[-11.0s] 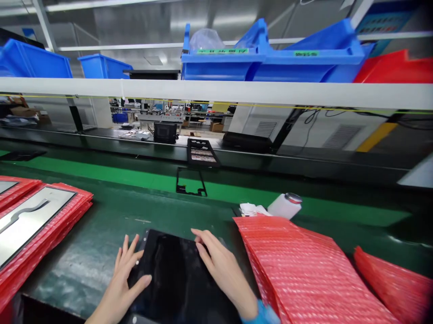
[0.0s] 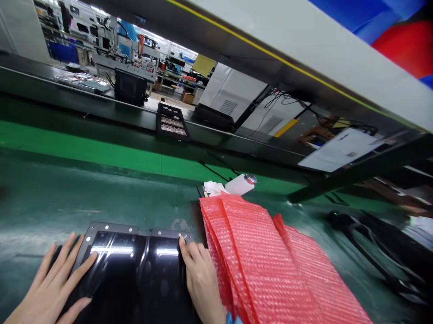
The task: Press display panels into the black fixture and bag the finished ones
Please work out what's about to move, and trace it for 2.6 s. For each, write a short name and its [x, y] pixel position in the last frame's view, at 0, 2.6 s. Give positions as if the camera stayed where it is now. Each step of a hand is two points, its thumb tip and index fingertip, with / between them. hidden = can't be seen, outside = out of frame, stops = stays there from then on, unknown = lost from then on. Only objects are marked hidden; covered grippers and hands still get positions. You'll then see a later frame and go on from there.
black display panel with silver back: [135, 279] [140, 293]
left hand: [88, 285]/[97, 252] [81, 297]/[94, 260]
right hand: [193, 258]/[178, 238] [188, 288]/[184, 265]

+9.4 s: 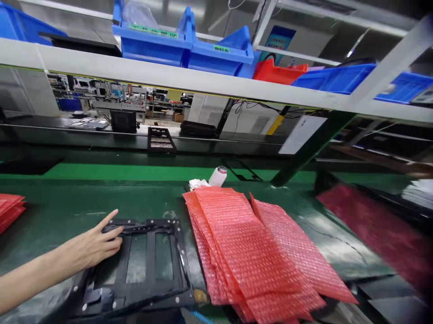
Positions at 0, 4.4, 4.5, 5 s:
black display panel with silver back: hidden [134, 250] [134, 251] [136, 259]
left hand: [110, 248]/[120, 249] [95, 264]/[105, 236] [96, 273]/[105, 235] [95, 282]/[107, 237]

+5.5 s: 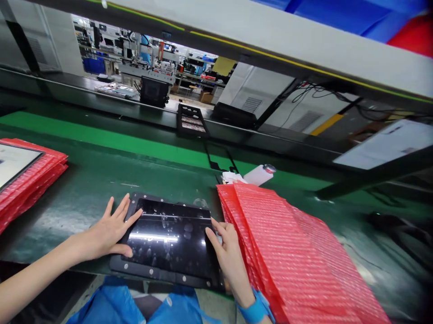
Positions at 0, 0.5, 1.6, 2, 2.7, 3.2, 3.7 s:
left hand: [133, 249]/[141, 210] [132, 246]/[141, 211] [134, 239]/[140, 210] [134, 237]/[140, 211] [132, 233]/[141, 212] [126, 256]/[141, 215] [138, 239]/[141, 211]
right hand: [208, 229]/[209, 218] [212, 227]/[204, 212] [217, 247]/[206, 231] [215, 274]/[218, 232] [218, 252]/[216, 237] [212, 255]/[216, 239] unknown

